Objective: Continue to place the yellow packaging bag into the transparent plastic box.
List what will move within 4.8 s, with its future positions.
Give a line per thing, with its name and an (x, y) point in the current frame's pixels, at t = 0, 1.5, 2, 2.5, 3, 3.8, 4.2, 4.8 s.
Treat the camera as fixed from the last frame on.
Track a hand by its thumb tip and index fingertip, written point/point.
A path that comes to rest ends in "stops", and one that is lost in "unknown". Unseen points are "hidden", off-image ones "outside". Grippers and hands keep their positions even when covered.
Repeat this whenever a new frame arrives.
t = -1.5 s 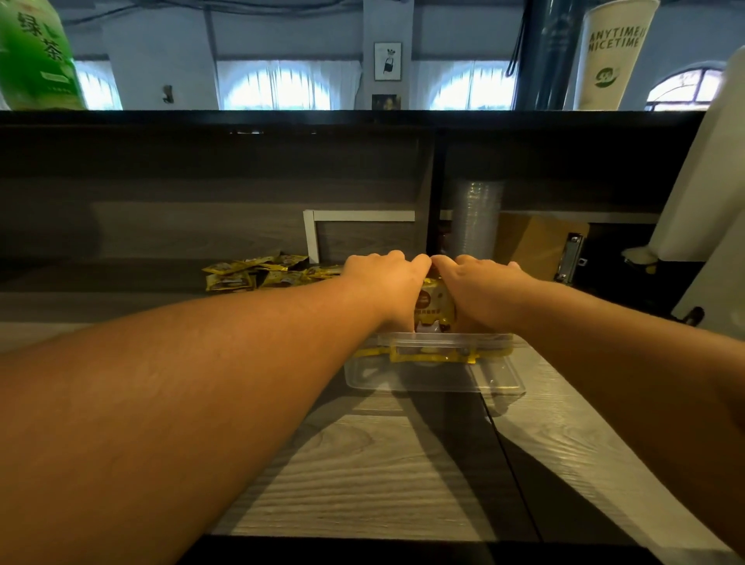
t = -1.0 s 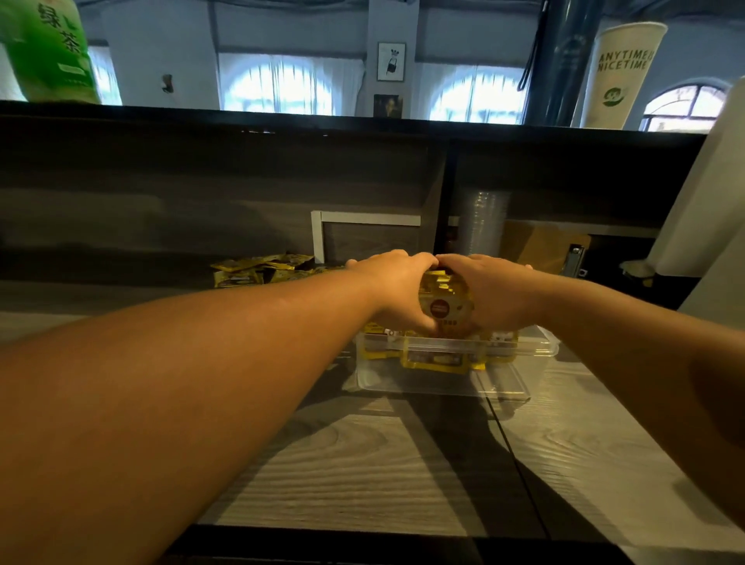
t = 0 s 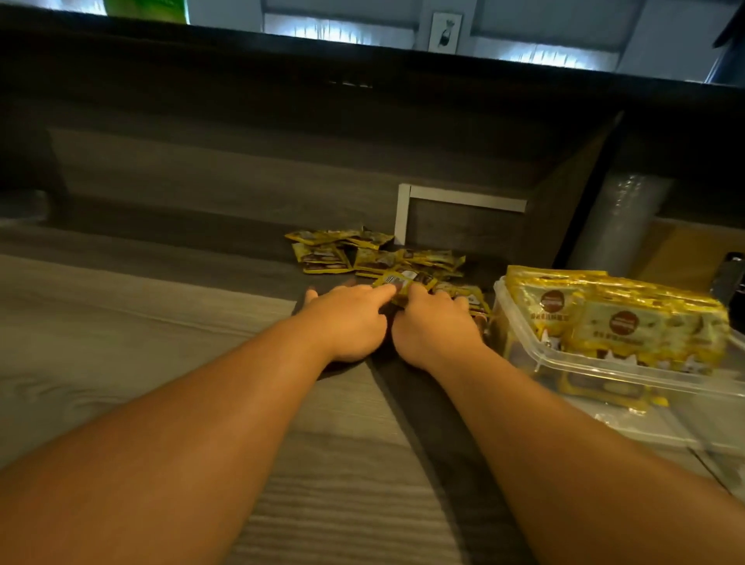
yellow sachet: hidden (398, 230) (625, 188) (716, 209) (615, 305) (569, 353) (564, 352) (571, 349)
yellow sachet: hidden (476, 216) (704, 238) outside (685, 291) (626, 360) (642, 366) hidden
left hand: (383, 311)/(397, 281) (387, 207)/(391, 215) (628, 189)/(619, 194) (681, 192)/(661, 196) (586, 297)/(595, 276) (555, 324)/(560, 300) (542, 319)/(557, 281) (354, 303)/(358, 276)
right hand: (398, 318)/(414, 293) (470, 241)/(481, 251) (667, 247)/(649, 293) outside (718, 264)/(707, 245) (625, 331)/(621, 307) (608, 287)/(609, 269) (398, 313)/(396, 274)

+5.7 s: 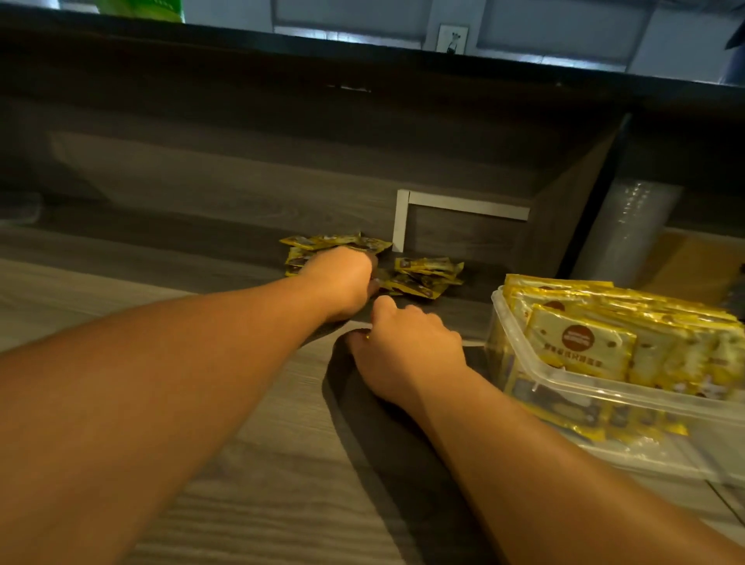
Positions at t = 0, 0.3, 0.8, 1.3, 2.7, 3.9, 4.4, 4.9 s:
yellow sachet: hidden (336, 270) (383, 313) (596, 307) (564, 371) (565, 364) stops
yellow sachet: (375, 358) (369, 373) (465, 352) (704, 312) (620, 384) (638, 392) stops
yellow sachet: hidden hidden hidden hidden hidden (355, 281) (342, 303) (359, 314)
left hand: (373, 283)/(366, 276) (321, 277)/(343, 267) (357, 303)/(323, 261) (523, 339)/(512, 278) (542, 332)/(551, 307) (309, 285)/(303, 284) (327, 280)/(299, 279) (316, 280)/(308, 268)
right hand: (351, 333)/(378, 319) (364, 361)/(374, 311) (534, 314)/(513, 296) outside (660, 353)/(666, 332) (369, 303)/(371, 272) (343, 300)/(359, 305) (350, 304)/(370, 255)

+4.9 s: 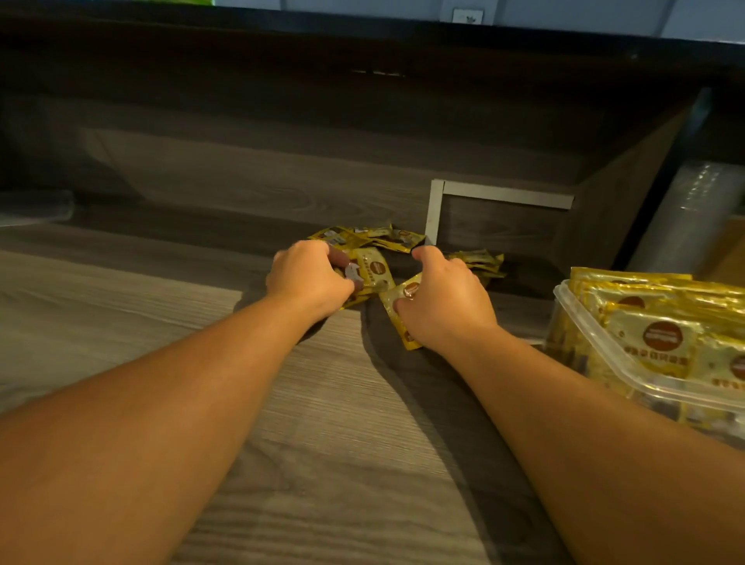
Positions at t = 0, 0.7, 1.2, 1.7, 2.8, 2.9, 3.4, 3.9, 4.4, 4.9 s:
yellow sachet: (365, 273) (371, 253) (622, 221) outside (743, 418) outside hidden hidden hidden hidden
yellow sachet: (405, 311) (466, 298) outside outside outside outside hidden hidden hidden hidden
yellow sachet: hidden hidden hidden hidden (307, 280) (307, 280) (307, 280) (354, 292) (352, 270) (418, 272)
yellow sachet: hidden hidden hidden hidden hidden hidden hidden hidden (411, 336) (598, 345)
left hand: (358, 276)/(349, 263) (372, 248)/(365, 242) (600, 176)/(606, 132) outside outside outside (418, 297)/(418, 272) (364, 300)/(334, 287) (332, 283)/(334, 221) (445, 289)/(421, 250)
right hand: (396, 300)/(414, 248) (478, 271)/(475, 229) outside outside outside outside (532, 287)/(512, 243) (412, 297)/(420, 276) (394, 350)/(400, 311) (532, 376)/(567, 232)

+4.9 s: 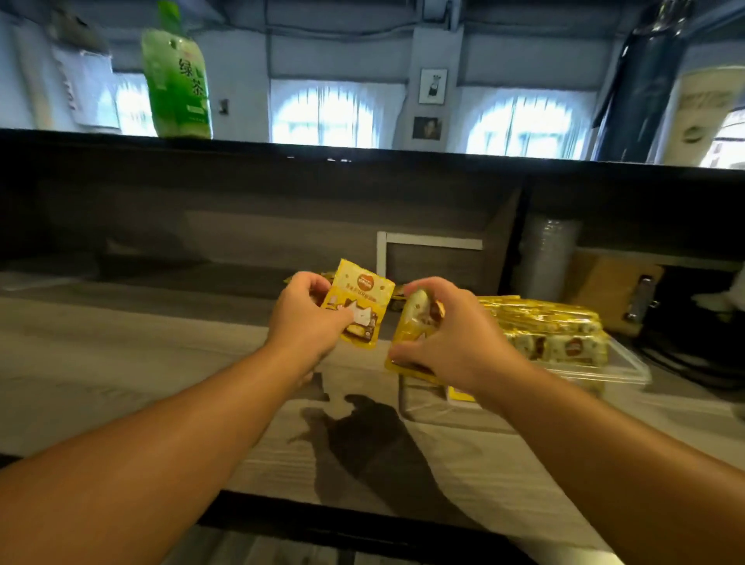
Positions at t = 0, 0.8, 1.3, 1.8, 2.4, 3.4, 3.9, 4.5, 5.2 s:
yellow sachet: (357, 303) (521, 266) (517, 270) (522, 279) (550, 313) hidden hidden hidden hidden
yellow sachet: (416, 335) (662, 291) (638, 294) (609, 328) (615, 337) hidden hidden hidden hidden
yellow sachet: (307, 281) (307, 281) (307, 281) (307, 281) (307, 281) (307, 281) (307, 281) (320, 288) (317, 318)
yellow sachet: hidden hidden hidden hidden hidden hidden hidden (368, 295) (354, 307)
left hand: (352, 312)/(335, 290) (538, 270)/(538, 228) (533, 272)/(538, 254) (532, 282)/(543, 259) (573, 313)/(582, 304) (393, 300)/(403, 289) (310, 312)/(310, 303) (315, 295)/(304, 290) (294, 311)/(306, 304)
right hand: (379, 352)/(404, 278) (679, 281)/(686, 269) (649, 282)/(645, 263) (621, 318)/(600, 317) (614, 331)/(614, 321) (463, 289)/(446, 274) (356, 320)/(361, 311) (371, 303)/(390, 293) (370, 333)/(364, 307)

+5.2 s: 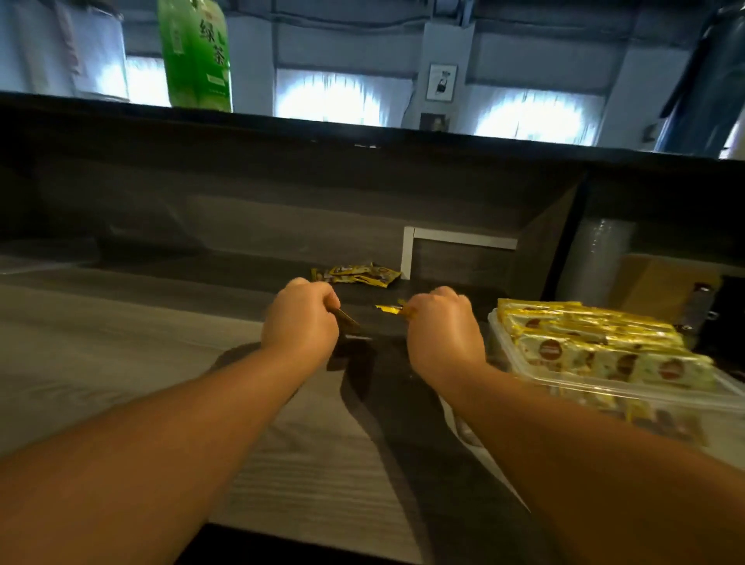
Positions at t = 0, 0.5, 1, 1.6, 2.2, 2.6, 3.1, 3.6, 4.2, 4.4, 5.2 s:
yellow sachet: (348, 319) (407, 429) (420, 433) (472, 399) (560, 321) (539, 374) hidden hidden hidden hidden hidden
yellow sachet: (393, 309) (538, 469) (621, 486) (672, 458) (722, 334) (629, 390) hidden hidden hidden hidden hidden
yellow sachet: hidden (416, 305) (416, 305) (416, 305) (416, 305) (416, 305) (416, 305) (416, 305) (380, 322) (374, 328) (464, 337)
yellow sachet: hidden (449, 301) (449, 301) (449, 301) (449, 301) (449, 301) (449, 301) (449, 301) (408, 302) (390, 330) (594, 347)
left hand: (325, 311)/(340, 304) (356, 435)/(389, 406) (371, 496)/(399, 421) (454, 402)/(452, 402) (577, 300)/(573, 282) (563, 347)/(559, 321) (466, 357)/(464, 315) (351, 326)/(354, 302) (353, 321)/(359, 303) (357, 332)/(368, 308) (559, 315)/(548, 281)
right hand: (412, 339)/(404, 309) (567, 455)/(531, 433) (661, 542)/(627, 449) (716, 484)/(738, 386) outside (650, 347)/(638, 324) (550, 352)/(527, 308) (399, 328)/(410, 303) (391, 337)/(383, 320) (379, 384)/(368, 345) (592, 354)/(641, 252)

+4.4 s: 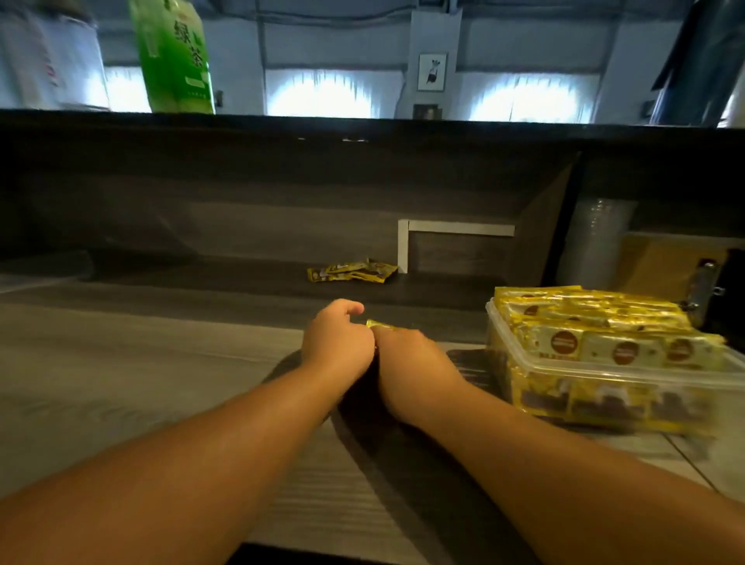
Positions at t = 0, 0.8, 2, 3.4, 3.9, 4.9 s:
yellow sachet: (372, 325) (461, 329) (549, 342) hidden hidden hidden
yellow sachet: (384, 326) (591, 333) (697, 352) hidden hidden hidden
bunch of yellow sachets: (338, 271) (338, 271) (338, 271) (338, 271) (354, 269) (321, 270)
yellow sachet: (377, 273) (377, 273) (377, 273) (377, 273) (367, 276) (351, 298)
left hand: (352, 330)/(363, 305) (552, 301)/(540, 266) (647, 335)/(647, 320) (322, 286)/(322, 274) (340, 282)/(344, 256) (329, 286)/(296, 262)
right hand: (376, 382)/(364, 343) (589, 340)/(636, 230) (716, 327)/(700, 300) (369, 295)/(369, 279) (367, 292)/(377, 271) (357, 304)/(355, 295)

